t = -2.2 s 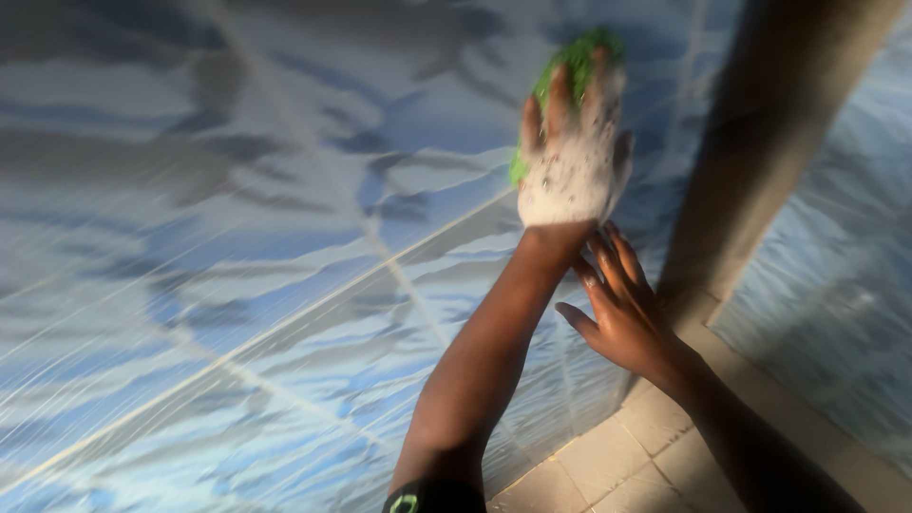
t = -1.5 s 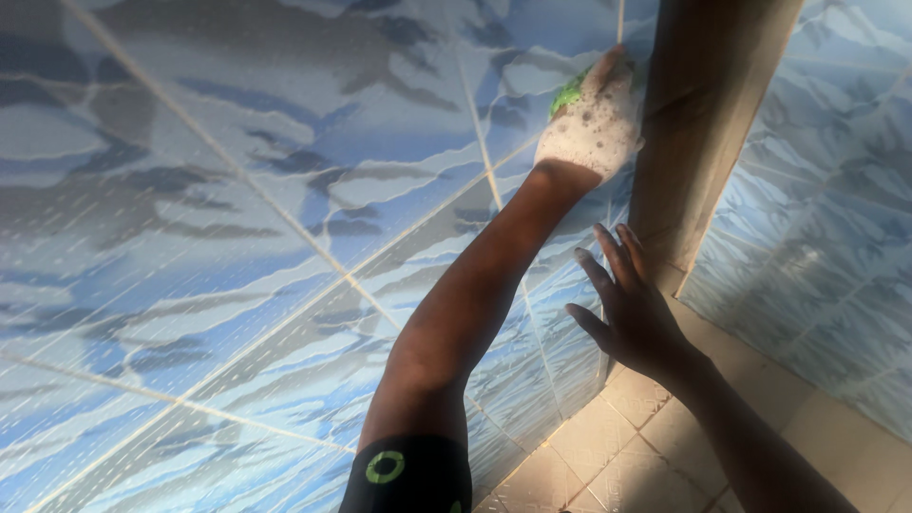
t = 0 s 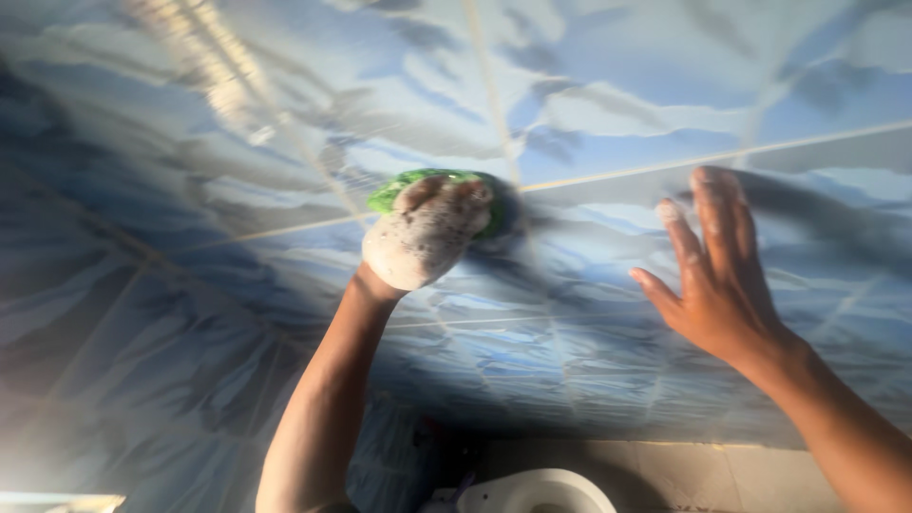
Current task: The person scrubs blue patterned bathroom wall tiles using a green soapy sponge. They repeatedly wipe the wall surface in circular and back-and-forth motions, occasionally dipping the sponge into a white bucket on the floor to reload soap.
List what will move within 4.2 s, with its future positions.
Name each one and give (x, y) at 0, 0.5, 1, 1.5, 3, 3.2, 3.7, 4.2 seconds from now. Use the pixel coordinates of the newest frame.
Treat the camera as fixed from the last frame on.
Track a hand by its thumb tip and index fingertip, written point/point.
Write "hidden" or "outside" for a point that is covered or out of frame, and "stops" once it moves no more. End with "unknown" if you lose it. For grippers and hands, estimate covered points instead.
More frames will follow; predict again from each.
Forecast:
green mesh sponge: (432, 197) (289, 210) (307, 238) (482, 224) (858, 129) (778, 167) (622, 229) (492, 250)
left hand: (462, 222)/(487, 196) (310, 211)/(278, 196) (326, 232)/(288, 235) (537, 225)/(476, 210) (895, 182)/outside (807, 222)/(847, 190) (637, 276)/(665, 255) (504, 280)/(535, 265)
right hand: (635, 274)/(667, 206) (635, 278)/(668, 210) (593, 312)/(596, 250) (629, 305)/(638, 237) (769, 309)/(833, 260) (748, 308)/(803, 260) (678, 298)/(708, 245) (632, 306)/(653, 254)

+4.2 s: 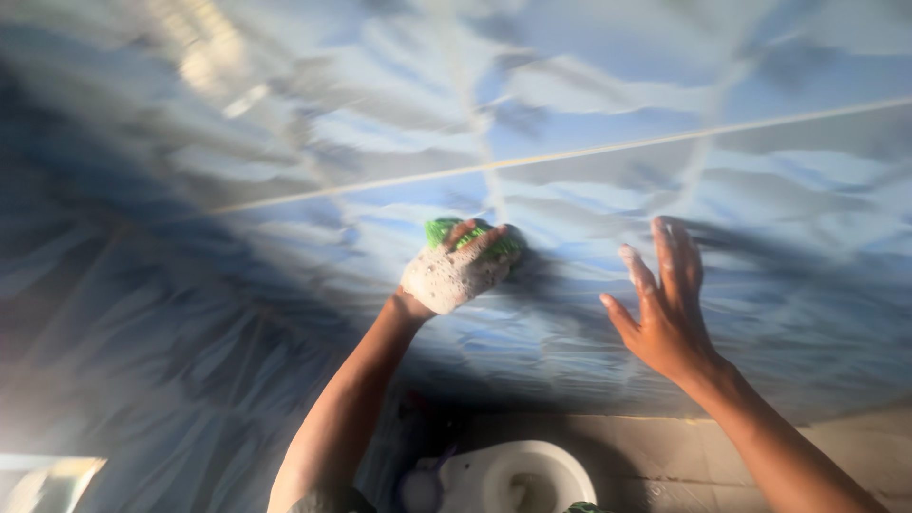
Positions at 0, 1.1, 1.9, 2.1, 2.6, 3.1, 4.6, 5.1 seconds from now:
green mesh sponge: (470, 238) (419, 270) (670, 251) (722, 233) (880, 196) (796, 255) (401, 284) (342, 272)
left hand: (481, 267)/(512, 254) (455, 273)/(400, 261) (738, 276)/(703, 231) (793, 264)/(769, 211) (895, 219)/outside (792, 300)/(832, 260) (405, 279)/(381, 269) (339, 266)/(339, 246)
right hand: (602, 298)/(624, 250) (583, 331)/(578, 289) (701, 338)/(723, 294) (724, 353)/(756, 315) (752, 350)/(806, 319) (738, 356)/(787, 323) (515, 335)/(506, 288) (401, 266)/(370, 232)

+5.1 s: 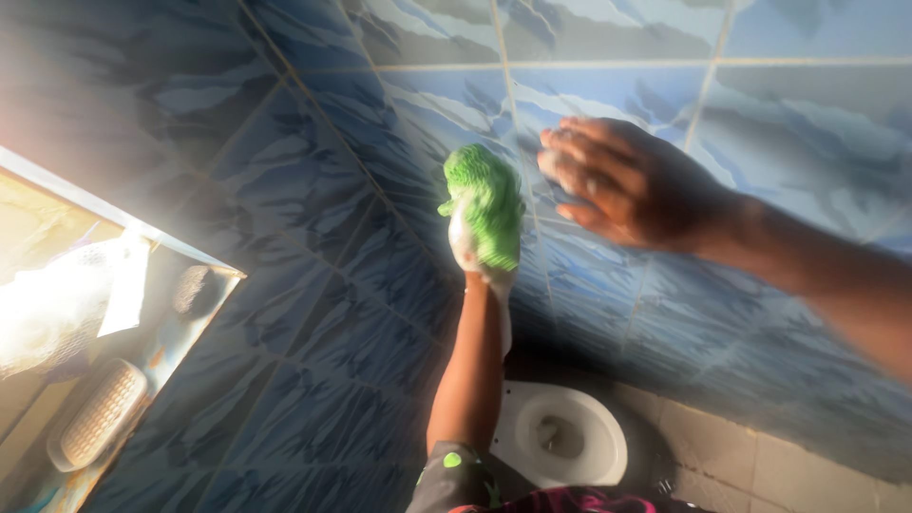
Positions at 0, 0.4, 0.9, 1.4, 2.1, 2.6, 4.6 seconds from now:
green mesh sponge: (484, 204) (521, 226) (536, 252) (506, 127) outside outside hidden
left hand: (487, 196)/(486, 178) (525, 241)/(507, 222) (518, 228)/(539, 195) outside outside outside unknown
right hand: (567, 211)/(554, 166) (550, 241)/(537, 236) (557, 241)/(541, 199) (566, 160)/(584, 93) (642, 104)/outside (730, 125)/(823, 13) (911, 230)/outside

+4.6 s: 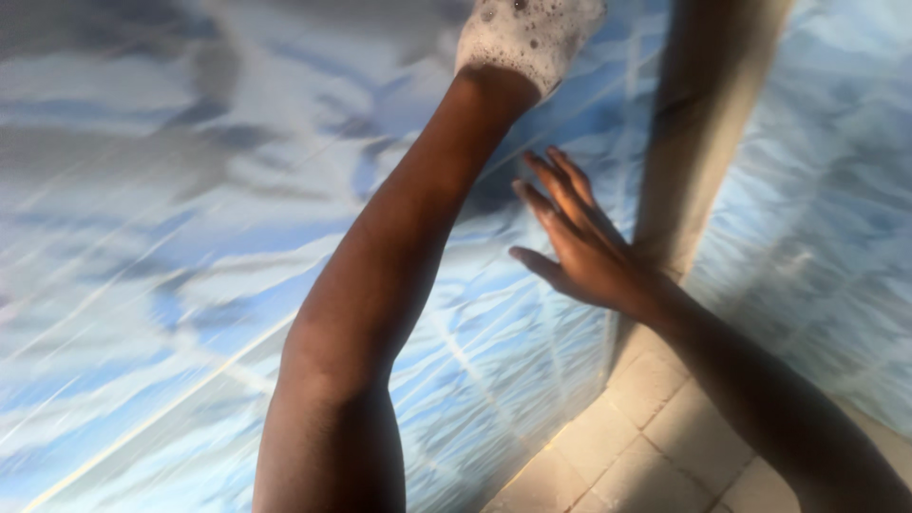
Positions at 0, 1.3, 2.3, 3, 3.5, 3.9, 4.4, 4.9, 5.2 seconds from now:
green mesh sponge: hidden (249, 184) (149, 304) (408, 136) (519, 30) outside (587, 43) (501, 126) (429, 173)
right hand: (514, 253)/(517, 182) (483, 272)/(472, 209) (489, 278)/(482, 219) (518, 238)/(527, 178) (555, 229)/(567, 174) (609, 238)/(626, 180) (593, 234)/(604, 177) (549, 251)/(557, 193) (502, 272)/(503, 212)

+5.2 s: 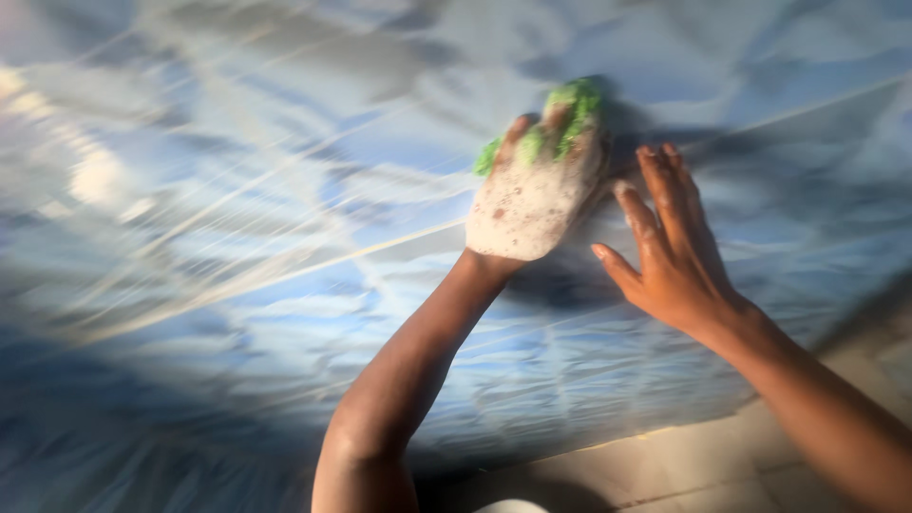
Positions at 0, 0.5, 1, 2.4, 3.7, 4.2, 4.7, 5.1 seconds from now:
green mesh sponge: (549, 125) (317, 201) (188, 270) (677, 92) (660, 138) (523, 206) (385, 251) (280, 277)
left hand: (597, 178)/(600, 128) (380, 221)/(337, 179) (175, 329)/(153, 275) (700, 172)/(743, 85) (652, 200)/(689, 152) (540, 250)/(574, 212) (418, 268)/(400, 226) (307, 282)/(262, 259)
right hand: (596, 248)/(620, 186) (564, 272)/(567, 214) (549, 291)/(549, 231) (652, 256)/(694, 191) (656, 295)/(697, 230) (617, 279)/(640, 207) (605, 282)/(601, 222) (603, 292)/(592, 229)

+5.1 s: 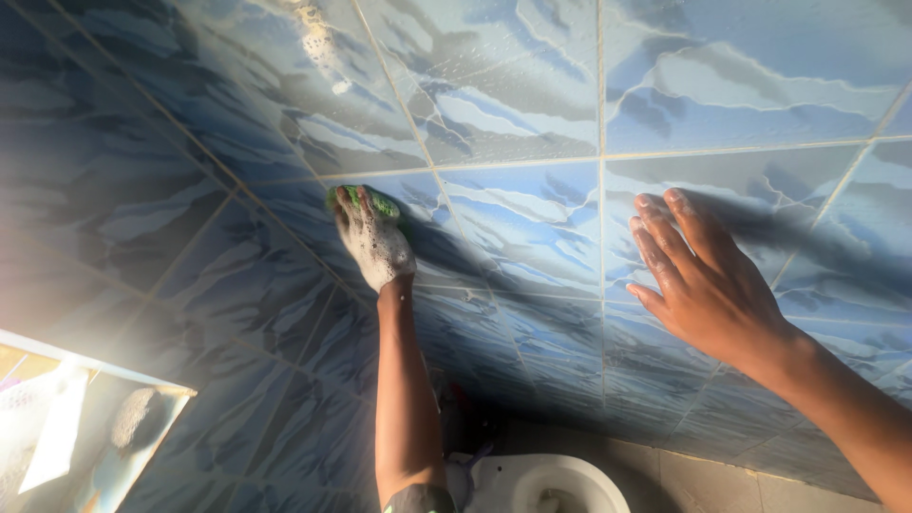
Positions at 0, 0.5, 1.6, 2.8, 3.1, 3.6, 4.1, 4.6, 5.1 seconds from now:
green mesh sponge: (363, 205) (427, 228) (717, 212) (752, 232) (685, 243) (523, 254) (403, 268) (498, 287) (679, 291)
left hand: (382, 214)/(353, 188) (462, 238)/(408, 221) (782, 245)/(781, 186) (732, 281)/(783, 250) (672, 296)/(716, 261) (522, 267)/(553, 248) (431, 261)/(394, 254) (528, 289)/(485, 277) (732, 310)/(699, 274)
right hand: (629, 289)/(634, 221) (611, 305)/(619, 239) (707, 291)/(771, 240) (695, 296)/(755, 249) (667, 301)/(707, 252) (613, 316)/(616, 269) (605, 331)/(602, 288) (618, 340)/(613, 302) (693, 349)/(708, 310)

